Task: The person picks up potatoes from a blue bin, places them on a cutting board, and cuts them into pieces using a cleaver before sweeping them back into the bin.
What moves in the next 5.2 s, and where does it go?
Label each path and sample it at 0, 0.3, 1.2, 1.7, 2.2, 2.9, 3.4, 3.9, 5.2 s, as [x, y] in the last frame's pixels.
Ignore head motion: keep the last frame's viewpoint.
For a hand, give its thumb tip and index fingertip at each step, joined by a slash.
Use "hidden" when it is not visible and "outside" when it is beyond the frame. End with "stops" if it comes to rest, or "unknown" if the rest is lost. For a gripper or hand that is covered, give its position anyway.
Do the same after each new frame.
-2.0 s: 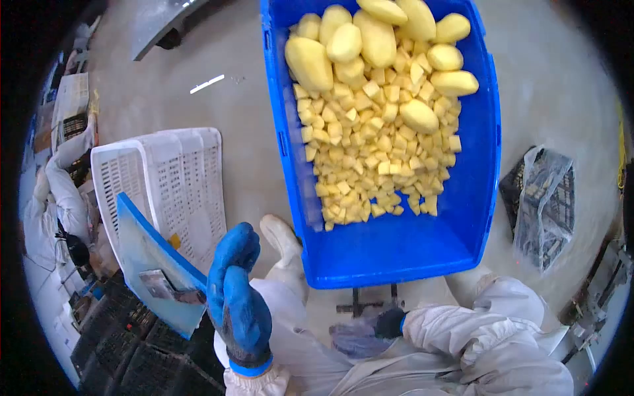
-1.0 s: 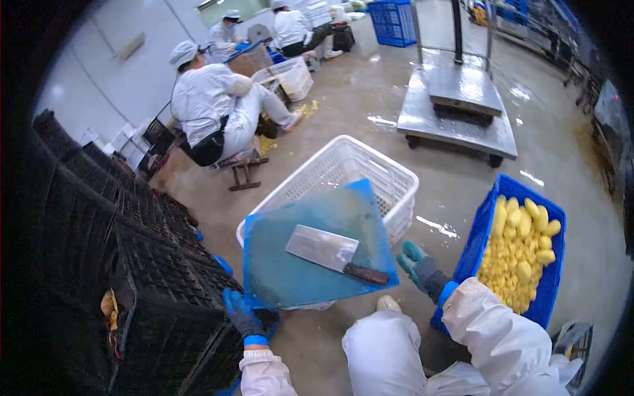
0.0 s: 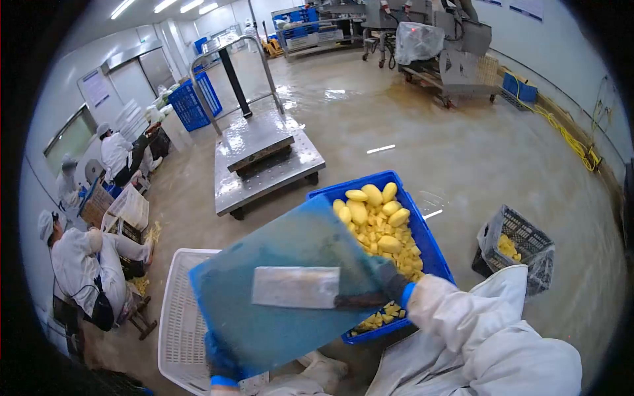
blue cutting board: [287, 287] [383, 293] [383, 301] [382, 302] [384, 298] [386, 284] [386, 294] [384, 285] [377, 286]
peeled potato: [389, 244] hidden hidden hidden hidden [352, 268] [359, 271] stops
peeled potato: [399, 217] [399, 217] [399, 217] [399, 217] [399, 217] [399, 217] [393, 237] [384, 262] [390, 277]
left hand: [213, 334]/[225, 326] [310, 321]/[320, 315] [325, 298]/[315, 298] [323, 287]/[317, 290] [324, 290]/[320, 289] [323, 276]/[313, 275] [321, 277]/[317, 274] [321, 279]/[312, 278] unknown
right hand: [363, 269]/[362, 263] [460, 264]/[455, 267] [386, 243]/[386, 236] [382, 249]/[384, 242] [389, 259]/[386, 246] [353, 271]/[345, 253] [394, 226]/[394, 216] [389, 260]/[379, 242] [368, 203]/[379, 186]

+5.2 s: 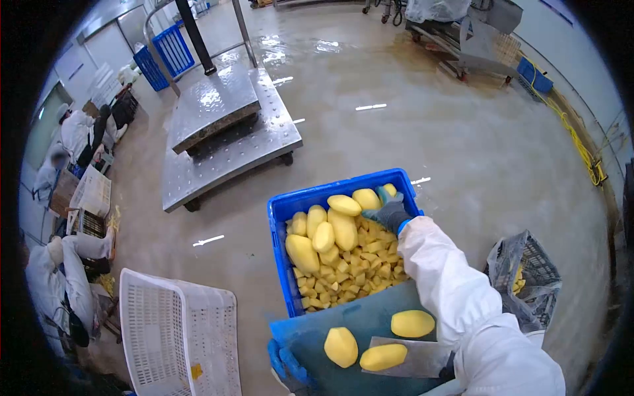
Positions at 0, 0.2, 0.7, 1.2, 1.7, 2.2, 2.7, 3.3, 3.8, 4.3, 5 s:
blue cutting board: [363, 345] [362, 346] [375, 351] [377, 352] [372, 336] [380, 336] [370, 313] stops
steel cleaver: [420, 359] [420, 359] [420, 359] [420, 359] [420, 359] [420, 359] [420, 359] [429, 377] [499, 388] [473, 387] hidden
peeled potato: [389, 190] [383, 192] [420, 259] [455, 341] [441, 336] [436, 307] stops
large peeled potato: [367, 199] [364, 200] [400, 245] [440, 316] [419, 356] [421, 354] [421, 354] [416, 346] [412, 339] [407, 359] [382, 372]
right hand: [362, 218]/[379, 190] [358, 217]/[373, 191] [398, 269]/[395, 239] [434, 340]/[440, 305] [421, 376]/[430, 341] [467, 336]/[483, 318] [461, 334]/[479, 316] [448, 393]/[449, 384] outside outside outside

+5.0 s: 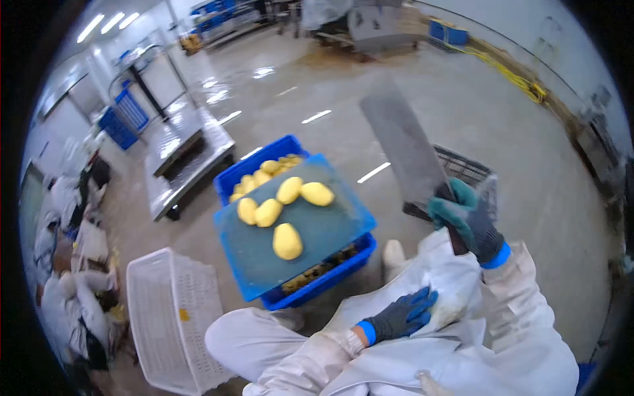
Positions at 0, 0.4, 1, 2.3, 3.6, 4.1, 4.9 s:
steel cleaver: [411, 153] [345, 178] [347, 177] [293, 238] [281, 252] [296, 244] [284, 252]
large peeled potato: [287, 242] [287, 242] [287, 242] [285, 246] hidden [273, 258] [272, 259]
left hand: [421, 316]/[427, 296] [400, 351]/[419, 339] [288, 263]/[278, 253] [285, 247]/[276, 238] [282, 256]/[263, 242] [267, 268]/[260, 260] [268, 269]/[264, 261]
right hand: [436, 204]/[436, 200] [368, 219]/[371, 219] [364, 239]/[365, 236] [327, 281]/[323, 264] [310, 284]/[316, 276] [327, 284]/[326, 268] [315, 288]/[314, 274]

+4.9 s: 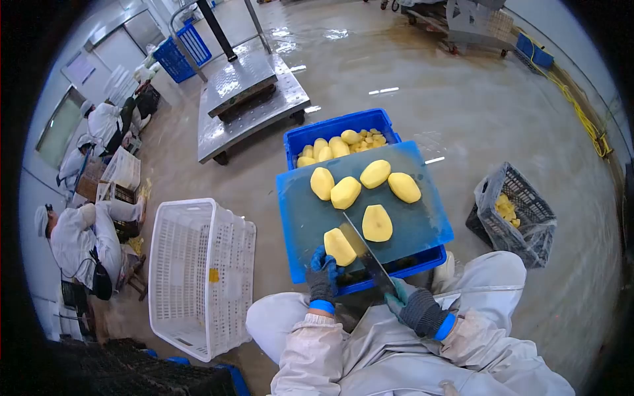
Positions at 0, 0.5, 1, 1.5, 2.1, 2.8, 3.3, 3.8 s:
steel cleaver: [367, 252] [360, 251] [358, 247] [376, 244] [364, 258] [354, 255] [386, 255] [401, 235]
large peeled potato: [339, 247] [339, 246] [333, 248] [335, 246] [333, 258] [328, 264] [321, 262] [530, 190]
left hand: [332, 258]/[329, 247] [334, 257]/[330, 247] [331, 257]/[326, 248] [323, 245]/[318, 221] [322, 266]/[318, 261] [321, 270]/[318, 265] [323, 277]/[318, 272] [493, 241]/[496, 209]
right hand: [387, 299]/[388, 282] [380, 295]/[383, 282] [374, 281]/[376, 278] [394, 290]/[393, 275] [391, 301]/[389, 286] [381, 293]/[381, 283] [408, 299]/[406, 293] [417, 291]/[414, 281]

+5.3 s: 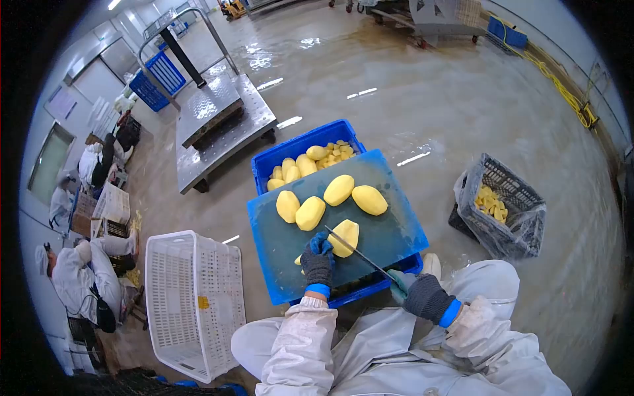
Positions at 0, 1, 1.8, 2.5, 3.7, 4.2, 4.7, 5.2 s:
steel cleaver: [359, 253] [372, 251] [361, 271] [402, 252] [339, 257] [362, 258] [380, 265] [379, 225]
potato half: [344, 238] [369, 240] stops
small potato chunk: hidden hidden hidden hidden hidden [313, 241] [335, 247] [354, 264]
left hand: [328, 243]/[324, 236] [340, 266]/[332, 255] [341, 267]/[333, 257] [361, 287]/[362, 269] [317, 254]/[308, 245] [317, 249]/[310, 236] [339, 256]/[330, 235] [352, 276]/[350, 252]
right hand: [392, 290]/[392, 275] [395, 292]/[396, 279] [384, 308]/[389, 300] [418, 297]/[417, 299] [365, 290]/[367, 285] [384, 296]/[384, 297] [400, 304]/[399, 305] [393, 279]/[389, 269]

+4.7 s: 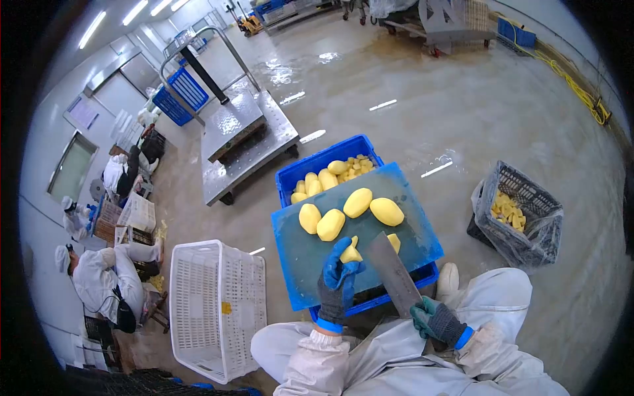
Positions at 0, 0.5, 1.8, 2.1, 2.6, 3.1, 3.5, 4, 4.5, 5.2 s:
steel cleaver: [394, 273] [392, 234] [375, 228] [377, 275] [375, 278] [401, 245] [396, 251] [377, 263] [360, 284] [358, 286]
small potato chunk: [350, 254] [367, 270] [369, 292] [341, 309] [342, 305] [342, 308] [347, 301] hidden hidden hidden
left hand: [353, 263]/[346, 244] [365, 281]/[364, 259] [359, 290]/[373, 283] [348, 311]/[351, 310] [346, 308]/[343, 306] [349, 312]/[346, 308] [330, 309]/[335, 304] [330, 278]/[326, 260] [336, 283]/[329, 272] [337, 282]/[331, 270]
right hand: [412, 310]/[412, 312] [403, 285]/[401, 276] [388, 277]/[389, 259] [419, 292]/[410, 274] [420, 296]/[411, 281] [426, 287]/[427, 264] [419, 296]/[417, 276] [402, 304]/[397, 291] [390, 318]/[387, 304] [386, 321]/[384, 306]

